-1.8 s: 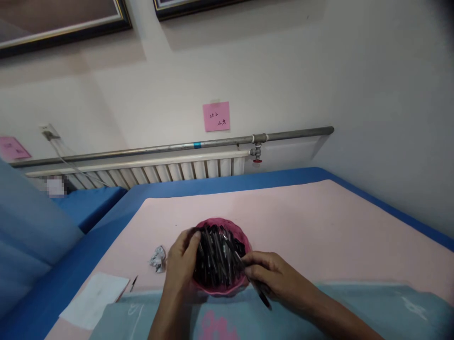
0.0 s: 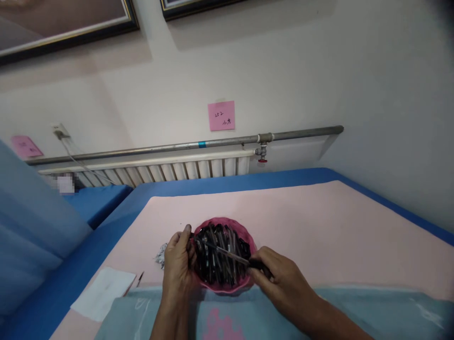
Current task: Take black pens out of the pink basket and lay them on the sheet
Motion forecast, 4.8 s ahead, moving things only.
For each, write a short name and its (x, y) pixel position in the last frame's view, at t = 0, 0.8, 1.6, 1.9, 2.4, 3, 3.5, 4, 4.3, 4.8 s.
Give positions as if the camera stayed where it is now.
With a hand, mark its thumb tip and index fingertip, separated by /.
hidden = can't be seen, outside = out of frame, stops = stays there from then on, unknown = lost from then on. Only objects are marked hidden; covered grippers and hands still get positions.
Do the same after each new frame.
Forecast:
black pen: (238, 258) (234, 252) (248, 248) (236, 254) (236, 252) (235, 250) (235, 253) (241, 259) (236, 261) (247, 244)
left hand: (192, 225)/(187, 242) (205, 231)/(202, 239) (207, 233)/(205, 240) (219, 235)/(216, 243) unknown
right hand: (253, 267)/(252, 271) (251, 262)/(252, 270) (254, 252)/(257, 260) (247, 256)/(256, 273) unknown

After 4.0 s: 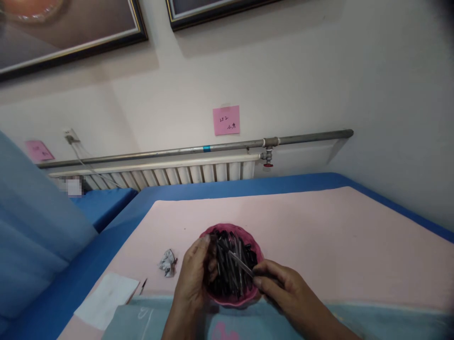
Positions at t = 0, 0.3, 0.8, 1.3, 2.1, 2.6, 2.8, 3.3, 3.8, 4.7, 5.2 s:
black pen: (248, 270) (243, 272) (254, 253) (220, 250) hidden hidden hidden hidden hidden hidden hidden
small black pen tip cap: (180, 287) (180, 287) (180, 287) (180, 287) (180, 287) (180, 287) (176, 277) (178, 252) hidden hidden hidden
left hand: (210, 236)/(211, 248) (220, 241)/(216, 251) (207, 239)/(205, 250) (214, 249)/(214, 241) (206, 248)/(210, 244) (172, 268)/(175, 266) (177, 283)/(180, 278) (178, 258)/(180, 247) (148, 315)/(157, 302) (193, 232)/(199, 226) (197, 258)/(202, 250)
right hand: (254, 278)/(254, 286) (252, 282)/(251, 290) (260, 263)/(258, 264) (259, 266)/(250, 261) (251, 274)/(244, 268) (263, 260)/(255, 252) (262, 260)/(255, 255) (279, 260)/(269, 256) (306, 318)/(297, 308) (295, 309)/(293, 304) (296, 308)/(293, 299)

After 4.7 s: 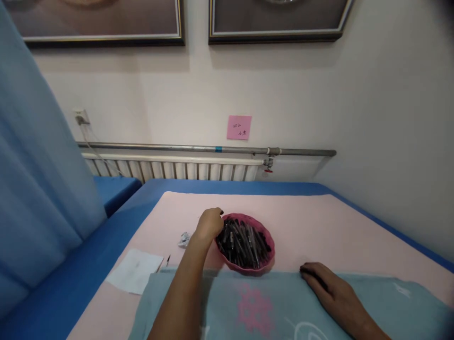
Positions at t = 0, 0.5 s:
left hand: (219, 216)/(222, 213) (237, 230)/(237, 226)

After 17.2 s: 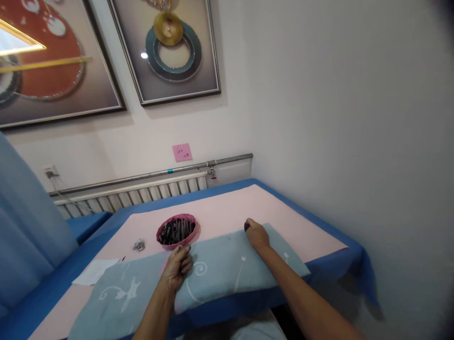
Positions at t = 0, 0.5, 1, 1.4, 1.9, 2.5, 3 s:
left hand: (191, 246)/(181, 253) (187, 246)/(180, 254) (173, 243)/(184, 240) (168, 241)/(184, 238) (169, 241)/(184, 239) stops
right hand: (243, 226)/(244, 223) (248, 216)/(246, 215) (265, 210)/(250, 211) (263, 210)/(249, 211) (260, 210)/(245, 213) (259, 211)/(247, 214) (256, 212)/(246, 215)

